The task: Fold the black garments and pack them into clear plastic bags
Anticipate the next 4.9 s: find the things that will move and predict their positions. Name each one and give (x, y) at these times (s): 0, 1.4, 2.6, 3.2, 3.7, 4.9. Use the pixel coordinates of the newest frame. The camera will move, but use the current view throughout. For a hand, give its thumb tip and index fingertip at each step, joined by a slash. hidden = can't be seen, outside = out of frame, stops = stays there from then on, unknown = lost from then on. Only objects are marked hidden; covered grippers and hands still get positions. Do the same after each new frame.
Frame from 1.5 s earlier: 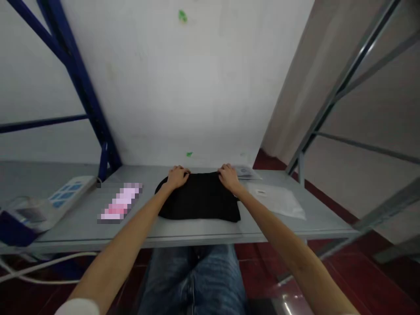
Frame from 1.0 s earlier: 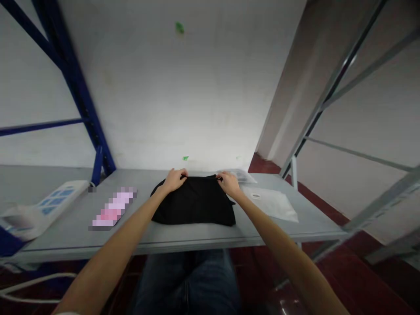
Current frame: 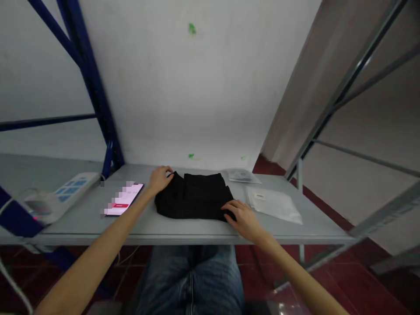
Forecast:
black fabric garment: (197, 197) (200, 194) (205, 191) (205, 194) (203, 193) (223, 196)
left hand: (173, 174)/(173, 174) (167, 185)/(166, 185) (201, 177)/(195, 168) (192, 204)/(191, 191) (187, 200)/(191, 191) (211, 202)/(210, 195)
right hand: (227, 214)/(221, 210) (232, 188)/(231, 189) (189, 203)/(203, 187) (200, 201)/(206, 189) (193, 202)/(200, 187) (226, 193)/(231, 195)

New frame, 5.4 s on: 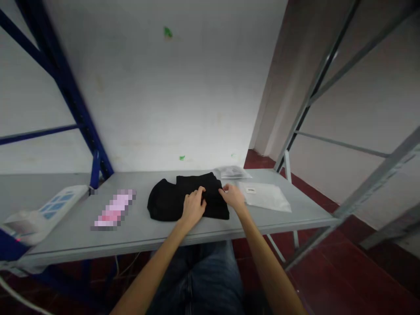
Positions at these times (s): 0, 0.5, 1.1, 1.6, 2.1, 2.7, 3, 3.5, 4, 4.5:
black fabric garment: (208, 194) (200, 194) (194, 198) (191, 205) stops
clear plastic bag with label: (264, 195) (264, 195) (264, 195) (267, 195) (200, 191) (194, 190) stops
left hand: (203, 200)/(205, 193) (192, 195)/(197, 187) (182, 205)/(184, 194) (181, 206)/(183, 198) (186, 208)/(188, 199) (176, 200)/(176, 202) (172, 199)/(172, 199) (178, 202)/(178, 200) (183, 206)/(184, 209) (185, 209)/(186, 209)
right hand: (221, 189)/(223, 191) (210, 186)/(211, 186) (216, 194)/(213, 188) (254, 207)/(251, 203) (195, 205)/(192, 204) (211, 195)/(211, 199) (218, 192)/(218, 195) (217, 193)/(211, 191) (216, 195)/(210, 197) (217, 196)/(209, 197)

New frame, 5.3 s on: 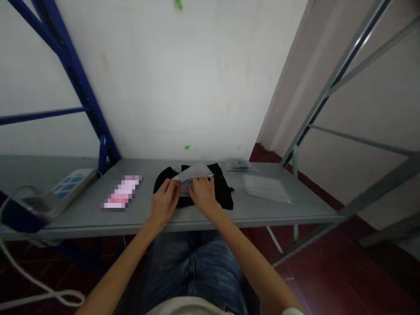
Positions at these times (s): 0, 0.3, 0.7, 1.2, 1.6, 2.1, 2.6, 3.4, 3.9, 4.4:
black fabric garment: hidden hidden hidden (199, 186) (197, 185) (197, 185) (199, 187) (196, 188) (191, 189) (188, 187)
clear plastic bag with label: (193, 176) (187, 175) (184, 174) (176, 174) (176, 174) (176, 173) (176, 176) (175, 179) stops
left hand: (180, 186)/(181, 185) (179, 187)/(179, 184) (175, 187)/(177, 178) (172, 187)/(177, 176) (172, 187)/(176, 176) (173, 186)/(177, 176) (180, 190)/(186, 179) (184, 191)/(190, 181) (188, 193)/(196, 183) (182, 194)/(184, 181)
right hand: (188, 186)/(191, 178) (182, 188)/(184, 173) (186, 184)/(181, 178) (204, 182)/(209, 182) (202, 183)/(208, 185) (201, 181)/(205, 179) (212, 185)/(213, 178) (204, 179)/(202, 177) (190, 182)/(193, 181) (193, 179)/(192, 179)

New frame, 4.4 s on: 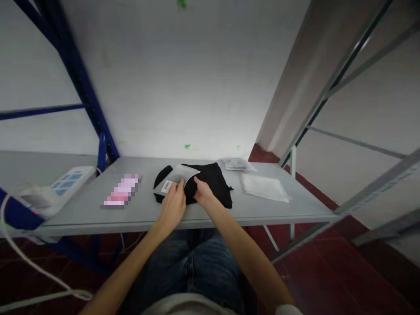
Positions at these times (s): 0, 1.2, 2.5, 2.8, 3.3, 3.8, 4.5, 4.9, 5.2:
black fabric garment: (189, 186) (185, 181) (191, 177) (195, 178) (194, 182) (196, 175) (197, 171) stops
clear plastic bag with label: (177, 179) (181, 176) (189, 177) (193, 177) (194, 183) (196, 175) (198, 171) stops
left hand: (182, 192)/(184, 180) (181, 191)/(183, 182) (205, 187)/(207, 187) (195, 189)/(197, 190) (175, 189)/(175, 184) (181, 176)/(177, 171) (188, 198)/(187, 188) (190, 201)/(189, 187) (189, 201)/(190, 188)
right hand: (193, 178)/(191, 178) (186, 181)/(189, 177) (209, 186)/(204, 186) (214, 188)/(208, 188) (222, 187)/(220, 189) (214, 177)/(214, 179) (205, 202)/(206, 187) (204, 199)/(204, 184) (204, 202)/(205, 188)

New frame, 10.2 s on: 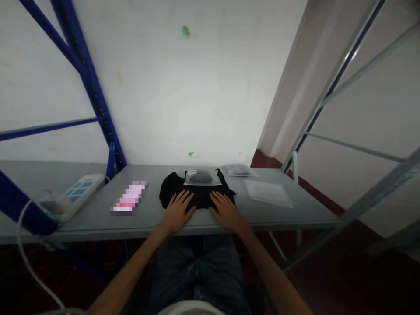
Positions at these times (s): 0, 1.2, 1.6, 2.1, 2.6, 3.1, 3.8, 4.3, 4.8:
black fabric garment: (201, 177) (201, 177) (201, 177) (201, 176) (210, 168) (237, 166) stops
clear plastic bag with label: (201, 177) (201, 177) (201, 177) (202, 176) (210, 168) (237, 165) stops
left hand: (194, 207)/(194, 194) (194, 207)/(194, 194) (194, 206)/(194, 194) (195, 206)/(195, 194) (195, 206)/(195, 194) (195, 206)/(194, 194) (195, 205)/(194, 193) (159, 182)/(145, 178) (160, 180)/(148, 176)
right hand: (210, 208)/(209, 194) (211, 207)/(209, 194) (211, 206)/(210, 193) (204, 184)/(198, 173) (211, 172)/(204, 165) (245, 169)/(240, 165) (246, 173)/(239, 168) (229, 189)/(225, 177) (221, 188)/(217, 178)

